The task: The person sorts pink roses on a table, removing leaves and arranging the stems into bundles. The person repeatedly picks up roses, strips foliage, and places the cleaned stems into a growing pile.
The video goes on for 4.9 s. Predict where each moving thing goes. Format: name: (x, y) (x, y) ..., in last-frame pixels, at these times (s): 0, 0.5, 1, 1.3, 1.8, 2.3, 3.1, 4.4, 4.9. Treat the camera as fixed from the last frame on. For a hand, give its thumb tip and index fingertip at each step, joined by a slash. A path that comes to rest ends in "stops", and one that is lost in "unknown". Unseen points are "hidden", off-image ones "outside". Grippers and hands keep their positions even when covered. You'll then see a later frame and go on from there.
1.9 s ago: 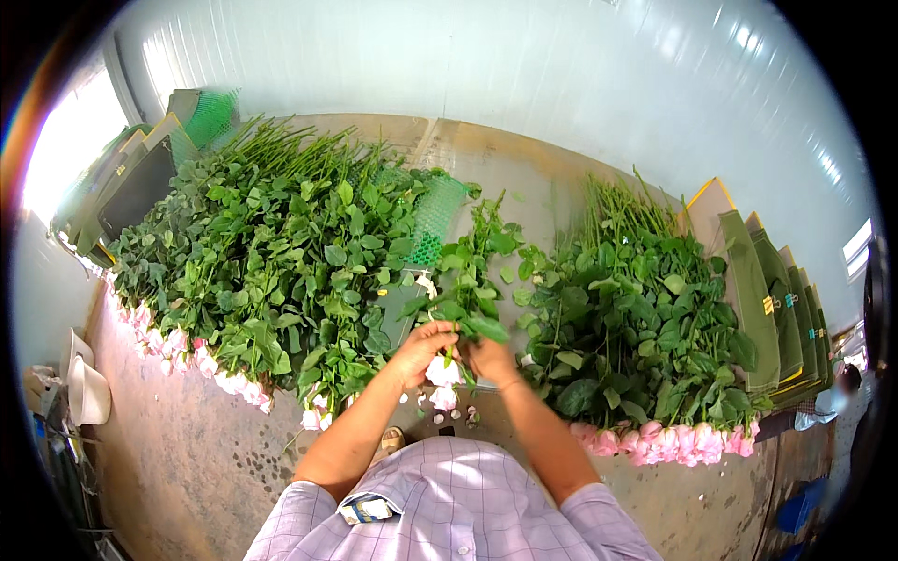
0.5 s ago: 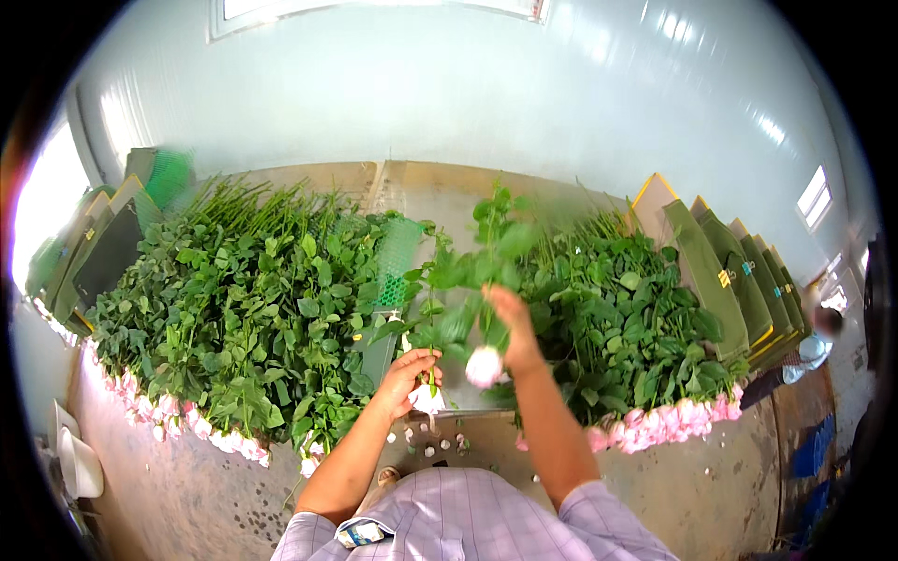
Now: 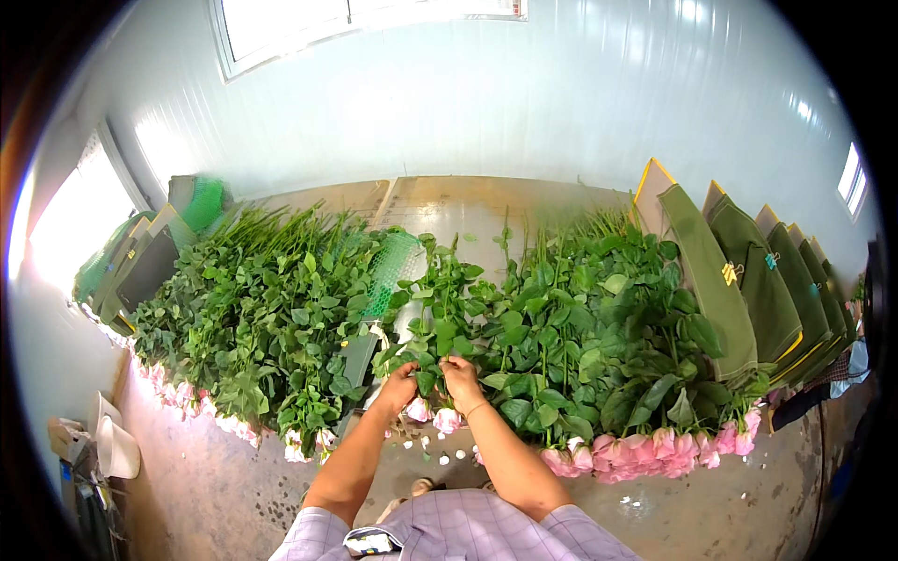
small bunch of pink roses: (446, 316) (543, 305) (754, 326) (820, 323) (747, 324) (770, 295) hidden hidden hidden
pink rose with leafy stem: hidden hidden hidden hidden hidden hidden (782, 288) (629, 312) (804, 333)
left hand: (423, 379)/(427, 364) (479, 413)/(477, 391) (645, 499)/(655, 488) (699, 467)/(708, 450) (530, 515)/(521, 503) (457, 519)/(454, 509) (350, 422)/(342, 413) (318, 392)/(299, 369) (273, 347)/(260, 328)
right hand: (443, 363)/(440, 362) (531, 414)/(528, 404) (702, 483)/(710, 471) (792, 403)/(792, 394) (749, 354)/(750, 352) (772, 346)/(767, 340) (744, 387)/(734, 362) (637, 384)/(635, 355) (804, 367)/(808, 359)

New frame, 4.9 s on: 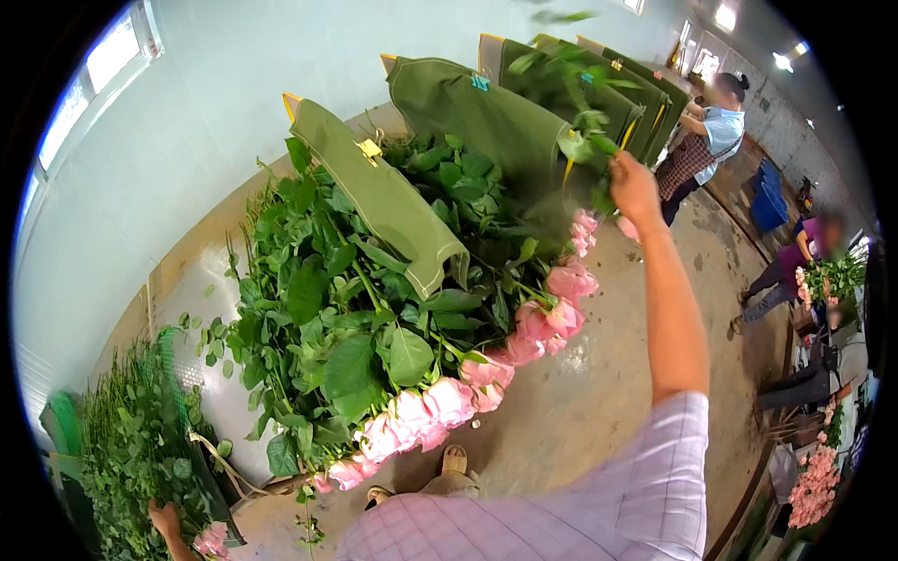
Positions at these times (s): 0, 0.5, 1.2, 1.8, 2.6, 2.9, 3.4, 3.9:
pair of pink roses with leafy stems: hidden hidden hidden hidden (214, 395) (209, 406) (213, 414) (185, 411)
left hand: (165, 506)/(149, 499) (172, 507)/(162, 500) (189, 507)/(184, 503) (146, 487)/(142, 488) (229, 437)/(231, 437) (216, 434)/(224, 425) (234, 462)/(235, 456) (215, 467)/(205, 452)
right hand: (616, 163)/(617, 150) (390, 142)/(387, 119) (615, 205)/(610, 200) (544, 213)/(544, 204) (545, 246)/(518, 225) (238, 442)/(239, 426) (240, 443)/(240, 416) (197, 420)/(199, 417)

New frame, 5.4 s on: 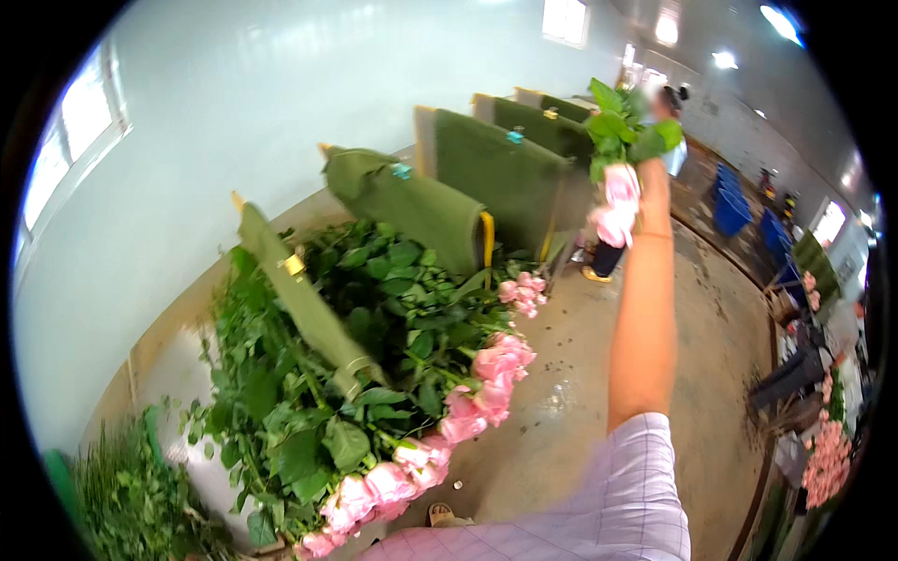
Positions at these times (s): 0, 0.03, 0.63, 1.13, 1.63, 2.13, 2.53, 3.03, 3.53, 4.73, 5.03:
pair of pink roses with leafy stems: (622, 140) (615, 138) (178, 436) (182, 530) (162, 548) (152, 560) (151, 560) (162, 551) (163, 549) (415, 342) (612, 177)
left hand: (188, 554)/(171, 550) (189, 555)/(171, 550) (191, 513)/(196, 493) (189, 556)/(190, 542) (167, 558)/(169, 543) (166, 560)/(167, 545) (166, 560)/(167, 545) (180, 552)/(187, 536) (172, 555)/(174, 545) (359, 539)/(340, 519) (251, 551)/(250, 549)
right hand: (633, 130)/(621, 132) (625, 134)/(616, 133) (220, 495)/(206, 456) (175, 515)/(160, 476) (145, 525)/(139, 504) outside outside outside outside (457, 428)/(445, 395) (599, 198)/(606, 191)

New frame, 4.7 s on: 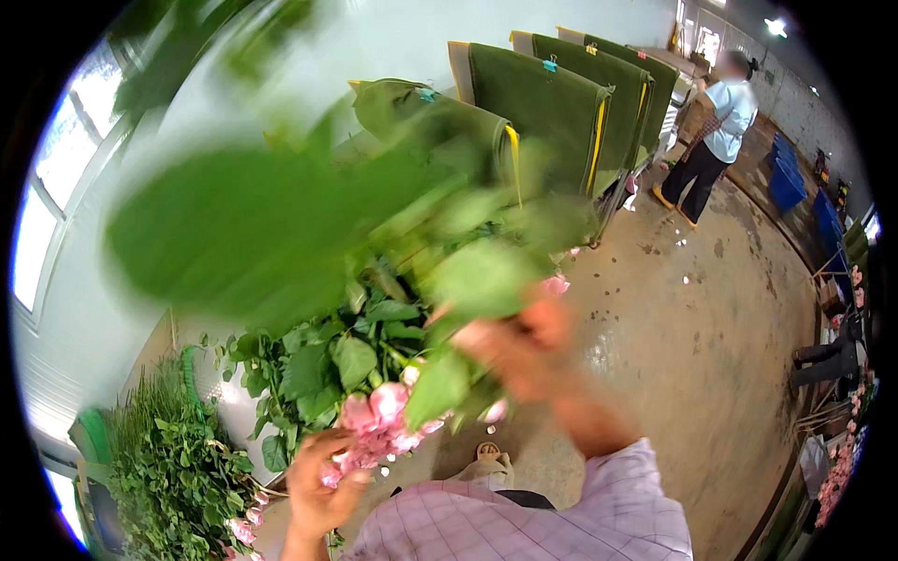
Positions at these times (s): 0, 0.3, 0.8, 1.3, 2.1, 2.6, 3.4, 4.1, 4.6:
pair of pink roses with leafy stems: (407, 238) (643, 95) hidden hidden hidden hidden hidden hidden hidden
small bunch of pink roses: hidden hidden hidden hidden (197, 417) (183, 405) (199, 419) (220, 435) (240, 435)
left hand: (355, 468)/(339, 445) (260, 481)/(259, 478) (302, 531)/(301, 530) (226, 487)/(208, 485) (218, 451)/(204, 445) (208, 446)/(197, 438) (232, 404)/(220, 389) (220, 463)/(225, 452) (248, 470)/(260, 464)
right hand: (450, 337)/(441, 300) (630, 116)/(637, 111) (562, 220)/(561, 212) (600, 374)/(604, 365) (231, 511)/(231, 504) (236, 501)/(237, 497) (260, 475)/(264, 474) (243, 454)/(246, 455) (253, 445)/(256, 443)

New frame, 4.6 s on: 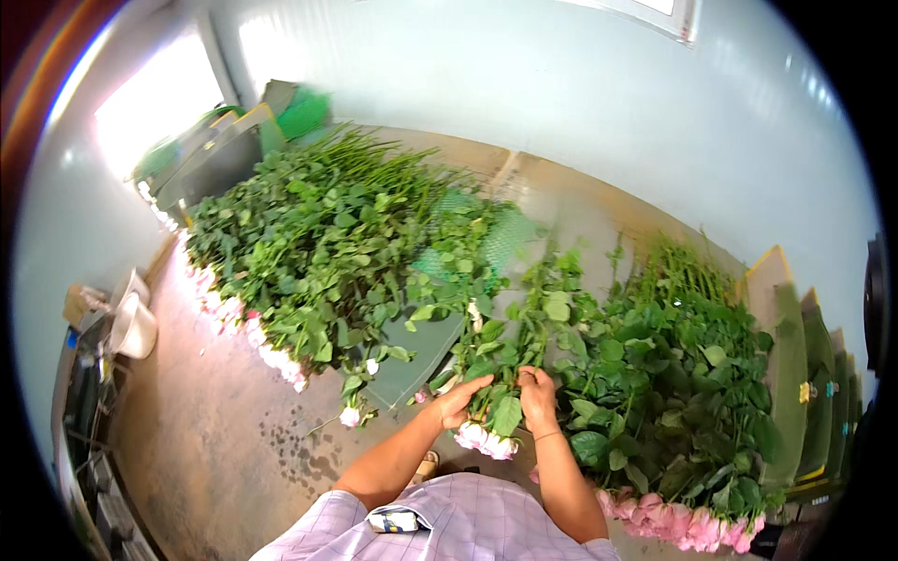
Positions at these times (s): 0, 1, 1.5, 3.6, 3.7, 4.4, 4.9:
small bunch of pink roses: (522, 351) (549, 326) (614, 374) hidden hidden hidden hidden
pink rose with leafy stem: (536, 351) hidden (780, 457) hidden hidden hidden hidden
large handful of pink roses: hidden hidden hidden (369, 299) (357, 297) (317, 278) (325, 250)
left hand: (491, 379)/(501, 385) (542, 358)/(542, 348) (603, 402)/(603, 378) (381, 355)/(369, 337) (387, 353)/(378, 335) (339, 338)/(334, 306) (356, 293)/(360, 267)
right hand: (524, 373)/(521, 370) outside/(774, 555) (786, 478)/(782, 469) (855, 403)/(855, 393) (836, 394)/(838, 377) (452, 349)/(461, 340) (405, 295)/(406, 287)

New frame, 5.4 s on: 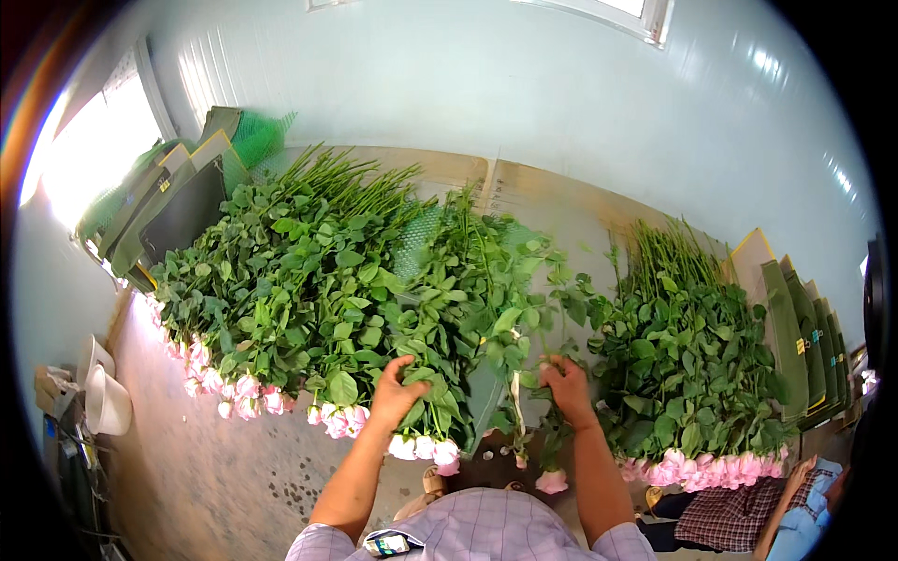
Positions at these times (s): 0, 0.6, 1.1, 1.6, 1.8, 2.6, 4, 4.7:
pink rose with leafy stem: hidden (570, 345) (572, 349) (577, 346) (605, 355) hidden hidden hidden
pale rosebud with leafy stem: hidden hidden hidden (478, 349) (469, 342) (555, 342) (594, 328) (710, 320)
left hand: (426, 384)/(412, 360) (487, 394)/(464, 381) (506, 402)/(487, 391) (499, 393)/(482, 384) (476, 370)/(472, 367) (562, 377)/(554, 369) (513, 372)/(507, 351) (430, 379)/(419, 375)
right hand: (547, 367)/(544, 361) (571, 371)/(572, 370) (551, 386)/(551, 386) (559, 395)/(566, 396) (600, 371)/(589, 373) (716, 397)/(724, 381) (592, 364)/(586, 357) (696, 365)/(686, 357)

